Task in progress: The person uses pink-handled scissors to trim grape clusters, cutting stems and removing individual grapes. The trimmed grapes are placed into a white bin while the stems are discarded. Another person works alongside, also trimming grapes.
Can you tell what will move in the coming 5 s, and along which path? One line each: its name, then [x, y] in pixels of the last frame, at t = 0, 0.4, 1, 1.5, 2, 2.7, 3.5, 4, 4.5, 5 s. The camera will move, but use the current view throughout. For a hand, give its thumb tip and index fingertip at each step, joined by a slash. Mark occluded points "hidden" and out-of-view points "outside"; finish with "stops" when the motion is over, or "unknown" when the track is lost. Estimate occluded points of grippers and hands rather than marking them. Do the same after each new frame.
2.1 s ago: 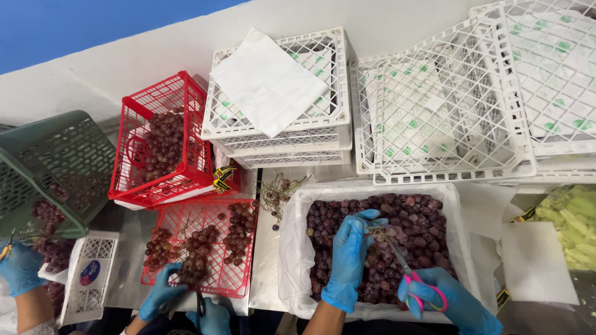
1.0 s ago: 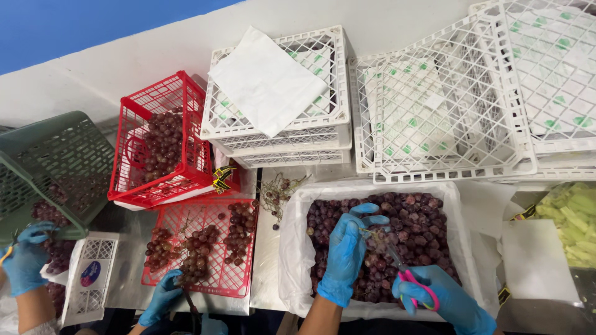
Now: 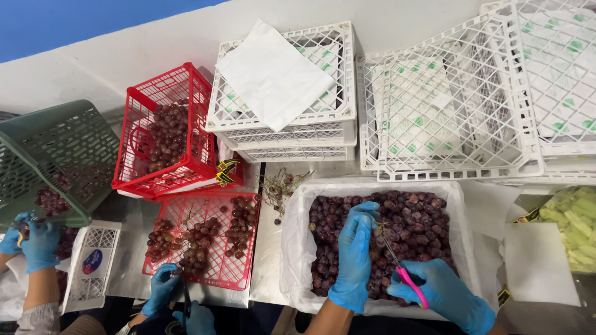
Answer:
pink-handled scissors: [400, 270] [397, 261] [396, 252] [419, 262] [428, 252] [436, 254] [430, 267] [427, 268] [417, 271] [421, 280]
nearly stripped grape stem: [380, 229] [388, 233] [382, 224] [390, 227] [396, 227] [417, 225] [282, 181] [283, 181] hidden hidden
large red grape cluster: hidden hidden hidden hidden hidden [368, 249] [368, 249] [375, 240] [377, 245] [392, 261]
left hand: [366, 217]/[374, 228] [376, 225]/[382, 232] [365, 217]/[372, 228] [357, 211]/[370, 219] [381, 214]/[387, 225] [402, 209]/[409, 215] [310, 187]/[300, 186] [360, 233]/[358, 231] [358, 240]/[359, 242] [379, 260]/[378, 262]
right hand: [390, 290]/[405, 290] [384, 276]/[400, 271] [383, 269]/[401, 269] [405, 283]/[428, 272] [420, 274]/[439, 257] [430, 269]/[447, 260] [416, 278]/[439, 278] [414, 279]/[435, 278] [403, 286]/[414, 288] [406, 291]/[423, 308]

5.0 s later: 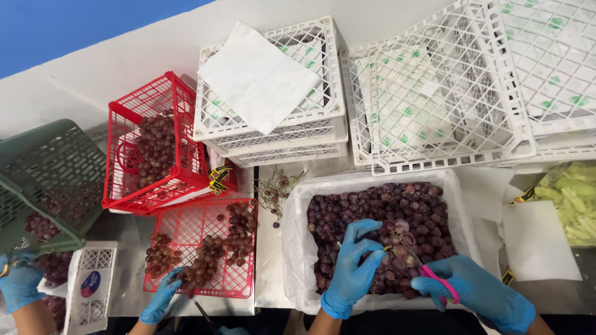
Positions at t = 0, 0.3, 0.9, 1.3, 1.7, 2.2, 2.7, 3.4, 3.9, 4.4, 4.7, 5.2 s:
pink-handled scissors: [426, 270] [425, 268] [432, 270] [426, 273] [431, 268] [422, 256] [438, 257] [429, 249] [444, 235] [428, 249] [431, 254] [423, 253]
large red grape cluster: [396, 253] [402, 255] [397, 259] [401, 267] [401, 254] [407, 253] [413, 252] [415, 247] [378, 247] [365, 256] stops
left hand: [383, 254]/[382, 255] [390, 264]/[389, 263] [374, 256]/[371, 257] [377, 260]/[372, 265] [374, 244]/[371, 249] [381, 247]/[381, 249] [379, 248]/[376, 250] [375, 248]/[371, 252] [346, 245]/[342, 250] [387, 216]/[387, 205] [379, 208]/[379, 200] [373, 204]/[372, 201]
right hand: [412, 282]/[431, 297] [410, 277]/[430, 298] [427, 290]/[438, 295] [423, 298]/[445, 295] [423, 291]/[435, 271] [418, 273]/[432, 257] [433, 286]/[451, 262] [423, 273]/[442, 256] [427, 242]/[433, 246] [410, 257]/[424, 254] [411, 260]/[423, 267] [407, 260]/[416, 269]

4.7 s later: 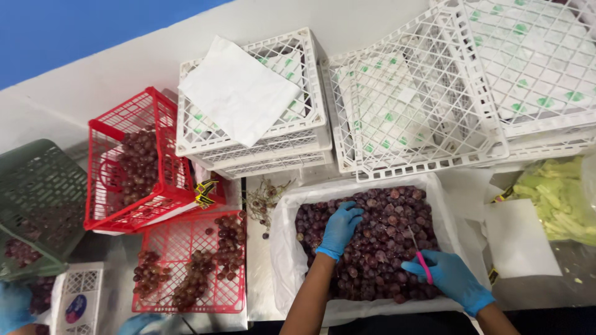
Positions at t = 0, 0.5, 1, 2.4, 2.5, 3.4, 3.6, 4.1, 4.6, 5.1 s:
pink-handled scissors: [420, 256] [412, 256] [405, 262] [397, 256] [396, 255] [393, 262] [392, 261] [396, 254] [413, 255] [412, 257]
small red grape sprig: hidden [356, 203] [374, 223] [374, 231] [374, 231] [373, 228] [374, 229] [381, 230] hidden hidden
left hand: [367, 213]/[367, 205] [361, 209]/[360, 206] [361, 220]/[370, 220] [368, 229]/[369, 231] [367, 229]/[368, 232] [361, 222]/[364, 229] [363, 229]/[366, 234] [370, 228]/[374, 236] [364, 220]/[363, 219] [294, 203]/[287, 192]
right hand: [400, 264]/[413, 269] [397, 264]/[406, 272] [398, 280]/[398, 276] [387, 272]/[404, 267] [387, 273]/[404, 270] [391, 267]/[385, 284] [387, 261]/[383, 281] [384, 258]/[385, 270] [396, 261]/[407, 272] [396, 269]/[410, 277]

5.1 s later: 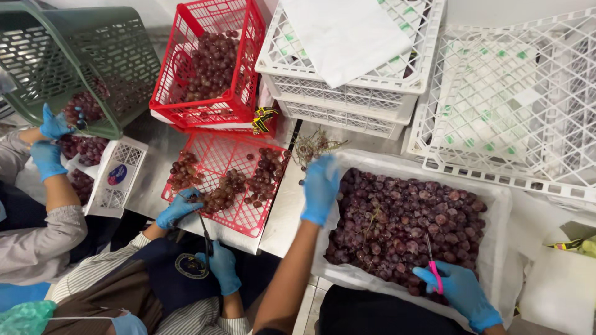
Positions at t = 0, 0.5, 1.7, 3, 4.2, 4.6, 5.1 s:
pink-handled scissors: [432, 264] [424, 265] [399, 258] [427, 281] [409, 292] [398, 291] [400, 286]
large red grape cluster: [372, 226] [372, 226] hidden [404, 254] [390, 267] [385, 269] [391, 268]
left hand: [341, 165]/[337, 152] [366, 211]/[363, 206] unknown
right hand: [412, 268]/[421, 280] [406, 268]/[413, 279] [381, 261]/[403, 273] [421, 298]/[413, 303] [398, 316]/[421, 322] [384, 316]/[403, 311] [385, 307]/[399, 301]

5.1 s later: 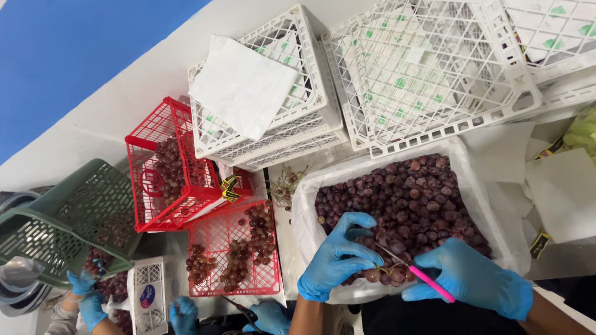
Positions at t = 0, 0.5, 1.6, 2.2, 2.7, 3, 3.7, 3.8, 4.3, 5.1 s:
pink-handled scissors: [413, 270] [415, 267] [420, 270] [410, 257] [409, 258] [413, 254] [458, 239] [457, 239] [438, 246] [432, 248]
large red grape cluster: [385, 262] [388, 265] [389, 261] [386, 253] [385, 254] [388, 254] [365, 244] [368, 242] [374, 238] [396, 231]
left hand: [373, 269]/[377, 262] [372, 269]/[376, 261] [380, 272]/[384, 262] [382, 262]/[384, 255] [378, 259]/[381, 254] [382, 261]/[384, 256] [352, 240]/[351, 238] [349, 236]/[347, 235] [358, 231]/[356, 229] [381, 227]/[382, 226]
right hand: [408, 299]/[422, 284] [411, 292]/[423, 289] [410, 277]/[430, 302] [401, 275]/[416, 281] [402, 276]/[417, 282] [408, 265]/[414, 277] [438, 245]/[451, 258] [437, 247]/[453, 257] [429, 265]/[432, 262] [429, 273]/[436, 254]

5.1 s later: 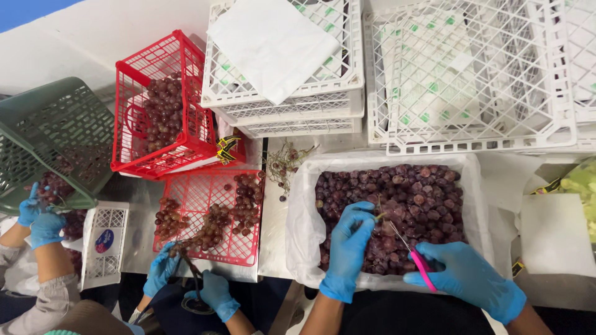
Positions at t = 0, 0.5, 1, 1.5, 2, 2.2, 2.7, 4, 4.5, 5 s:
pink-handled scissors: [414, 256] [440, 270] [443, 279] [443, 282] [432, 280] [427, 273] [417, 265] [426, 297] [414, 273] [413, 269]
large red grape cluster: [386, 233] [404, 246] [399, 255] [399, 255] [397, 258] [399, 257] [399, 253] [393, 280] [388, 249] [385, 251]
left hand: [372, 225]/[374, 225] [397, 250]/[396, 249] [389, 264]/[387, 261] [391, 266]/[391, 262] [388, 269]/[389, 265] [391, 269]/[393, 264] [389, 262]/[390, 257] [383, 296]/[385, 291] [379, 267]/[381, 259] [372, 256]/[376, 251]
right hand: [408, 278]/[416, 262] [438, 290]/[436, 284] [447, 304]/[444, 301] [444, 307]/[454, 309] [430, 305]/[437, 303] [423, 302]/[425, 287] [413, 288]/[415, 282] [438, 326]/[450, 319] [414, 297]/[414, 295] [417, 286]/[409, 293]

